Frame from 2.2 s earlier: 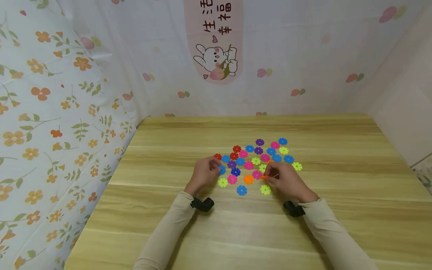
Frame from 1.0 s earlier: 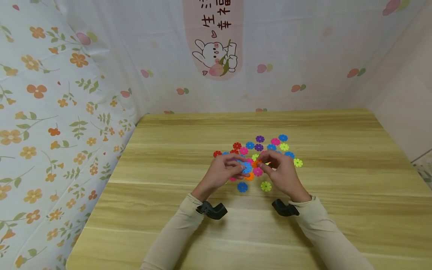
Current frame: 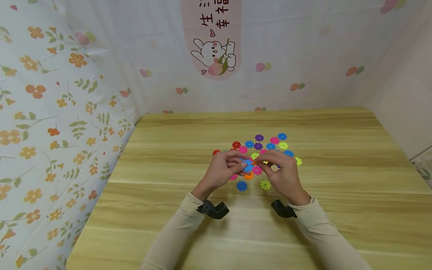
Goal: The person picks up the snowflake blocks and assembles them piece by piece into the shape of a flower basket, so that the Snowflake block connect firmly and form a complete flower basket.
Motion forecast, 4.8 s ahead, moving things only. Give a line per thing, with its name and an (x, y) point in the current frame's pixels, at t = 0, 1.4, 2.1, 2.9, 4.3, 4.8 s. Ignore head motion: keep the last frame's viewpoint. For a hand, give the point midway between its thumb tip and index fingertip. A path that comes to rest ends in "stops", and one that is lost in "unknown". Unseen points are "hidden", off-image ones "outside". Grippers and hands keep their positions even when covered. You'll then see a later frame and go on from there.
light blue snowflake block: (248, 167) (243, 166) (236, 164) (238, 165) (246, 170) (248, 169)
yellow-green snowflake block: (265, 184) (265, 184) (265, 184) (266, 184) (258, 168) (256, 168)
right hand: (258, 164) (256, 170) (263, 180) (269, 186) (262, 165) (258, 166)

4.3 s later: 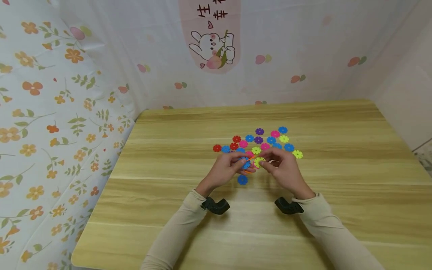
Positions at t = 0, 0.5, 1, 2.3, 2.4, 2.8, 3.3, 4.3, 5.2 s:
orange snowflake block: (249, 158) (252, 158) (251, 157) (242, 153) (243, 152) (245, 154) (247, 153) (238, 156) (236, 154)
yellow-green snowflake block: (258, 162) (256, 162) (253, 162) (248, 151) (249, 151) (251, 153) (252, 151) (243, 152) (241, 151)
white snowflake block: hidden hidden hidden (273, 165) (268, 163) (259, 156) (257, 156) (251, 154) (247, 152)
right hand: (262, 160) (258, 160) (256, 162) (273, 165) (271, 162) (262, 154) (261, 156) (257, 156) (261, 163)

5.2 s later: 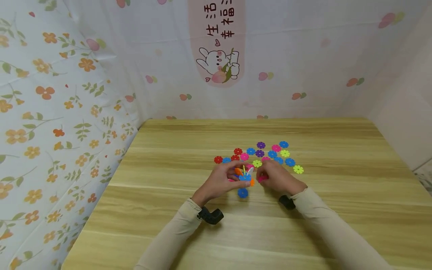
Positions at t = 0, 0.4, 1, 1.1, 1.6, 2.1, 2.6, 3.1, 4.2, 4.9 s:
pink snowflake block: (261, 178) (261, 176) (258, 173) (258, 174) (257, 174) (254, 174) (247, 171) (249, 171) (251, 166) (252, 171)
yellow-green snowflake block: (265, 171) (265, 171) (265, 171) (265, 171) (265, 171) (265, 171) (265, 171) (266, 171) (258, 172) (257, 176)
right hand: (262, 182) (262, 175) (259, 175) (259, 173) (260, 173) (260, 173) (277, 172) (266, 174) (259, 173) (259, 177)

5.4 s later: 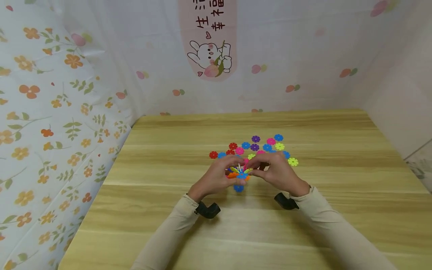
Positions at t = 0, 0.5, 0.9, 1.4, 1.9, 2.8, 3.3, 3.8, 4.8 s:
light blue snowflake block: (242, 176) (240, 177) (241, 179) (241, 174) (244, 172) (250, 167) (239, 167) (241, 168) (249, 167)
orange snowflake block: (232, 175) (231, 176) (232, 178) (232, 175) (236, 172) (242, 169) (232, 170) (234, 173) (246, 175)
white snowflake block: (240, 168) (237, 169) (239, 171) (237, 167) (240, 164) (244, 160) (231, 162) (234, 164) (241, 165)
pink snowflake block: (245, 167) (242, 168) (243, 171) (242, 166) (244, 162) (248, 159) (235, 159) (237, 161) (243, 160)
yellow-green snowflake block: (249, 172) (247, 172) (248, 174) (247, 169) (250, 165) (254, 159) (241, 158) (241, 160) (248, 159)
yellow-green snowflake block: (293, 161) (293, 161) (292, 161) (291, 163) (273, 164) (257, 165) (246, 163) (247, 163) (254, 159)
purple snowflake block: (283, 174) (283, 174) (283, 174) (283, 174) (283, 174) (283, 174) (283, 174) (283, 174) (257, 165)
left hand: (250, 172) (249, 175) (251, 179) (249, 173) (253, 169) (259, 164) (248, 163) (250, 166) (258, 166)
right hand: (251, 172) (271, 164) (295, 163) (294, 163) (277, 164) (259, 166) (282, 170) (284, 176) (259, 167)

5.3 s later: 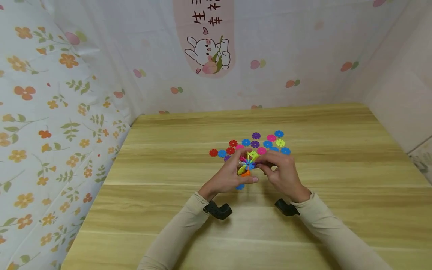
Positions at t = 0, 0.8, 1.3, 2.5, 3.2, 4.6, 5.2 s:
light blue snowflake block: (250, 167) (250, 169) (245, 169) (244, 163) (248, 163) (231, 159) (237, 161)
orange snowflake block: (246, 174) (251, 176) (248, 175) (249, 170) (252, 170) (238, 165) (244, 161)
white snowflake block: (242, 164) (240, 170) (236, 171) (237, 169) (241, 168) hidden (232, 168)
pink snowflake block: (244, 160) (240, 164) (237, 165) (236, 163) (240, 163) (223, 161) (228, 166)
yellow-green snowflake block: (248, 157) (246, 161) (241, 162) (239, 158) (243, 157) (225, 155) (227, 158)
yellow-green snowflake block: (254, 158) (252, 161) (247, 161) (245, 157) (249, 156) (230, 153) (230, 155)
purple snowflake block: (257, 165) (255, 166) (252, 165) (251, 159) (254, 158) (236, 154) (240, 151)
dark blue snowflake block: (278, 161) (278, 161) (278, 161) (266, 165) (254, 164) (240, 159) (244, 155)
orange snowflake block: hidden hidden hidden hidden hidden (250, 172) (259, 157)
left hand: (259, 164) (255, 167) (254, 168) (255, 163) (259, 163) (238, 155) (238, 154)
right hand: (258, 165) (256, 168) (271, 164) (268, 164) (257, 166) (253, 171) (261, 155)

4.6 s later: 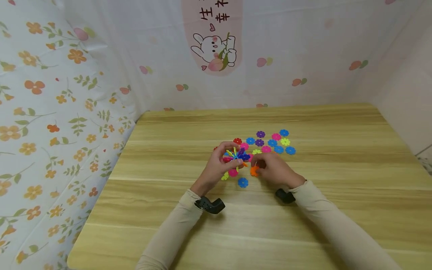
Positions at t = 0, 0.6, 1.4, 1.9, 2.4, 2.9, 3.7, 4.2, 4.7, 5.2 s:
light blue snowflake block: (236, 157) (242, 159) (246, 164) (245, 167) (233, 159) (231, 159) (232, 160) (237, 161) hidden hidden
orange snowflake block: (242, 164) (248, 160) (254, 162) (255, 167) (241, 157) (240, 153) (242, 154) (246, 156) hidden hidden
yellow-green snowflake block: hidden (244, 166) (250, 171) (249, 175) (237, 163) (240, 160) (241, 160) (244, 163) (250, 167) (241, 162)
white snowflake block: hidden (237, 166) (243, 171) (243, 175) (231, 165) (234, 163) (234, 165) (238, 167) (245, 171) (236, 167)
yellow-green snowflake block: (229, 153) (232, 156) (235, 159) (235, 164) hidden hidden hidden hidden hidden hidden
yellow-green snowflake block: (235, 151) (234, 153) (239, 154) (239, 159) (225, 150) (222, 152) (224, 154) (227, 155) (234, 158) (224, 156)
orange snowflake block: (254, 171) (264, 155) (259, 154) (257, 158) (242, 146) (237, 142) (237, 144) (242, 146) (248, 151) (238, 146)
light blue snowflake block: (243, 182) (243, 182) (243, 182) (243, 182) (243, 182) (241, 182) (249, 177) (256, 151) (255, 156) (247, 153)
left hand: (243, 153) (242, 152) (252, 153) (255, 157) (240, 146) (237, 149) (240, 144) (246, 149) (255, 153) (243, 150)
right hand: (257, 170) (266, 154) (260, 152) (259, 156) (254, 163) (247, 184) (252, 175) (259, 150) (257, 154) (259, 149)

